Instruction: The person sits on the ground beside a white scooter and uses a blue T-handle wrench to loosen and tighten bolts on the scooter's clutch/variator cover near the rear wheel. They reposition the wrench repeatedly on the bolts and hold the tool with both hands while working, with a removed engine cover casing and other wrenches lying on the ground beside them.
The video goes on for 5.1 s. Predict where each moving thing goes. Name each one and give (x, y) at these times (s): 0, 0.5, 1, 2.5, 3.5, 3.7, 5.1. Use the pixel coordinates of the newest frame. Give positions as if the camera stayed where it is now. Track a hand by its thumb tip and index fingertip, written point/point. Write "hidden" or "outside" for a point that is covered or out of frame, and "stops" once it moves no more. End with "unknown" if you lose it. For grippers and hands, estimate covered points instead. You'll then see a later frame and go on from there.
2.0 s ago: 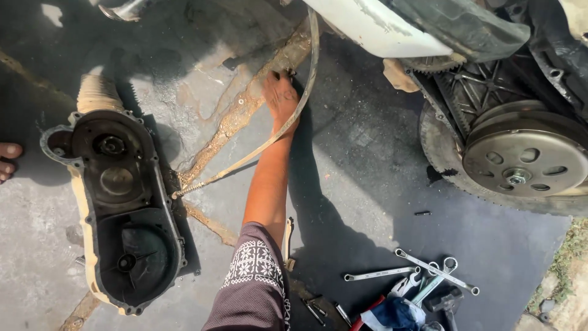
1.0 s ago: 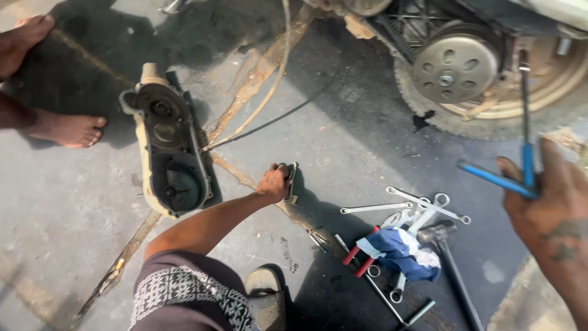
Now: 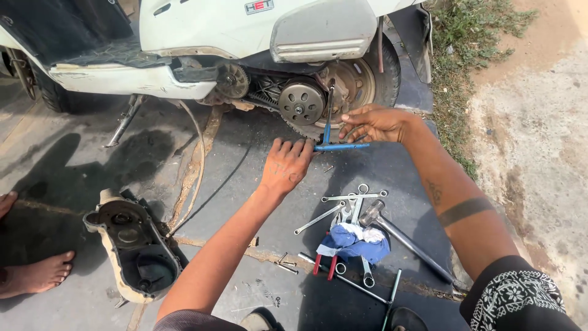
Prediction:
blue T-handle wrench: (327, 131) (333, 130) (334, 128) (333, 134) (337, 147) (338, 146) (334, 151)
grey folding footrest: (325, 31) (325, 31) (325, 31) (325, 31) (325, 31) (325, 31) (322, 65)
left hand: (314, 157)/(310, 143) (328, 157)/(320, 156) (325, 166)/(340, 156) (324, 160)/(323, 159) (331, 172)/(327, 171) (333, 172)/(327, 172) (329, 179)/(323, 180)
right hand: (344, 124)/(340, 132) (336, 125)/(328, 130) (336, 128)/(334, 130) (331, 131)/(334, 134) (365, 89)/(375, 124) (349, 106)/(346, 100) (339, 96)/(338, 40)

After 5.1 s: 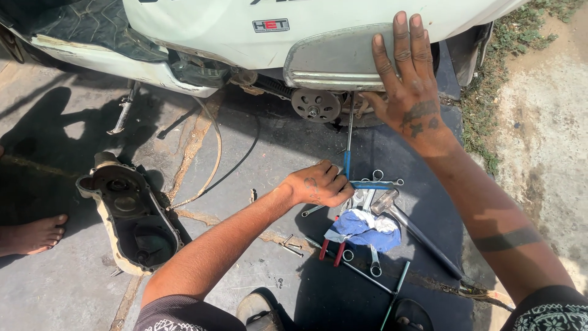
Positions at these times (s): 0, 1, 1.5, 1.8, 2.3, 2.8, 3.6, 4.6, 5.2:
blue T-handle wrench: (347, 156) (341, 151) (343, 146) (345, 143) (347, 148) (345, 150) (348, 152) (348, 144) (346, 142)
grey folding footrest: (347, 61) (348, 76) (354, 64) (354, 67) (357, 64) (351, 83) (355, 96) stops
left hand: (338, 185)/(333, 187) (341, 185)/(324, 169) (334, 76)/(315, 54) (335, 82)/(314, 51) (337, 82)/(315, 43) (333, 107)/(285, 83) (357, 137)/(349, 139) (353, 131)/(349, 128) (346, 136)/(346, 121)
right hand: (361, 97)/(372, 38) (342, 155)/(335, 154) (341, 153)/(336, 146) (344, 153)/(336, 146) (345, 155)/(339, 150) (343, 156)/(340, 153) (343, 158)/(339, 154) (343, 150)/(342, 151) (352, 142)/(344, 139)

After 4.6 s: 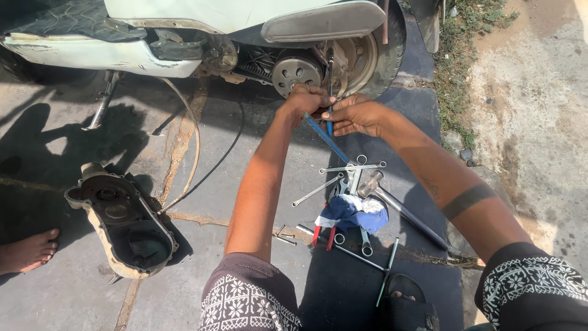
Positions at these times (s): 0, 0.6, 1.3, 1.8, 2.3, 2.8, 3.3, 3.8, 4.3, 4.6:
blue T-handle wrench: (330, 112) (327, 110) (329, 109) (329, 109) (328, 104) (329, 97) stops
left hand: (333, 99)/(330, 99) (326, 101)/(325, 91) (328, 110)/(321, 111) (333, 118)/(326, 114) (331, 109)/(327, 110) (330, 109)/(324, 112) (335, 105)/(325, 109) (332, 103)/(326, 106) (282, 82)/(282, 71) (315, 135)/(321, 116)
right hand: (324, 117)/(325, 120) (333, 108)/(326, 109) (332, 107)/(330, 108) (333, 102)/(332, 107) (331, 100)/(330, 101) (333, 97)/(330, 97) (330, 92)/(330, 93) (330, 94)/(330, 92) (327, 94)/(325, 92) (325, 94)/(324, 91)

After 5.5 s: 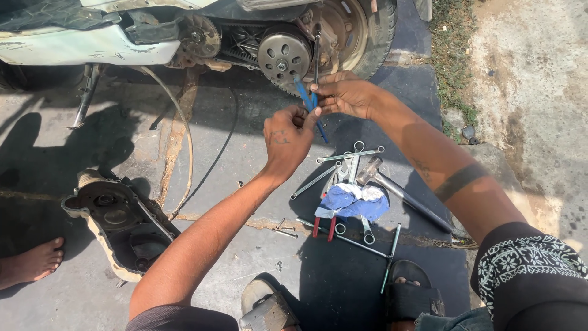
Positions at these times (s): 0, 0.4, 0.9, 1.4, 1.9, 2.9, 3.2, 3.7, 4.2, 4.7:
left hand: (319, 111)/(312, 125) (321, 118)/(313, 136) (313, 128)/(312, 125) (313, 122)/(311, 121) (318, 124)/(317, 124) (311, 123)/(322, 103) (309, 111)/(313, 92) (303, 117)/(290, 101) (302, 120)/(291, 112) (307, 122)/(304, 132)

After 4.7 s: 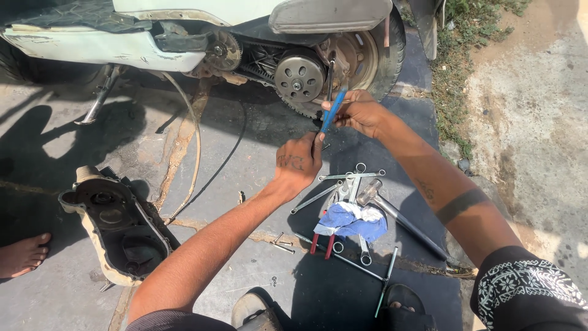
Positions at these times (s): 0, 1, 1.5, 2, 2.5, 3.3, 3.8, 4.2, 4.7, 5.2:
left hand: (322, 137)/(317, 147) (333, 147)/(329, 138) (328, 119)/(314, 104) (329, 140)/(315, 115) (323, 137)/(305, 144) (323, 140)/(324, 137) (317, 116)/(307, 123) (321, 138)/(311, 130) (329, 123)/(324, 144) (327, 144)/(328, 137)

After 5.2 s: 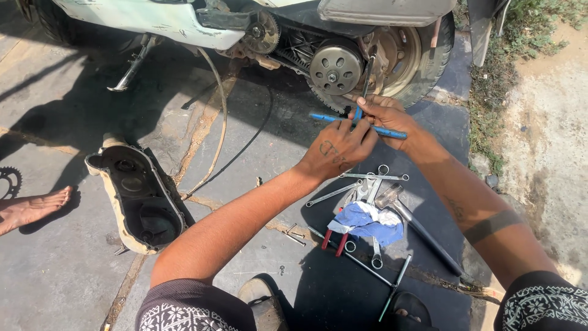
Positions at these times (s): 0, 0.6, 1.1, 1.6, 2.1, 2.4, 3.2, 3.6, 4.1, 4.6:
blue T-handle wrench: (361, 105) (359, 103) (356, 105) (357, 107) (352, 111) (343, 108) (358, 109) (359, 105) (353, 104) (353, 105)
left hand: (360, 140)/(362, 133) (351, 123)/(353, 110) (356, 135)/(339, 136) (362, 147)/(352, 147) (350, 155)/(351, 152) (351, 154)/(352, 147) (348, 158)/(356, 136) (364, 128)/(359, 119) (354, 118)/(349, 114) (350, 135)/(345, 118)
right hand: (363, 99)/(353, 100) (360, 106)/(353, 101) (358, 102)/(351, 105) (359, 108)/(351, 100) (357, 111)/(344, 106) (342, 111)/(334, 106) (356, 107)/(342, 100) (354, 104)/(336, 100) (348, 107)/(334, 103) (349, 104)/(339, 105)

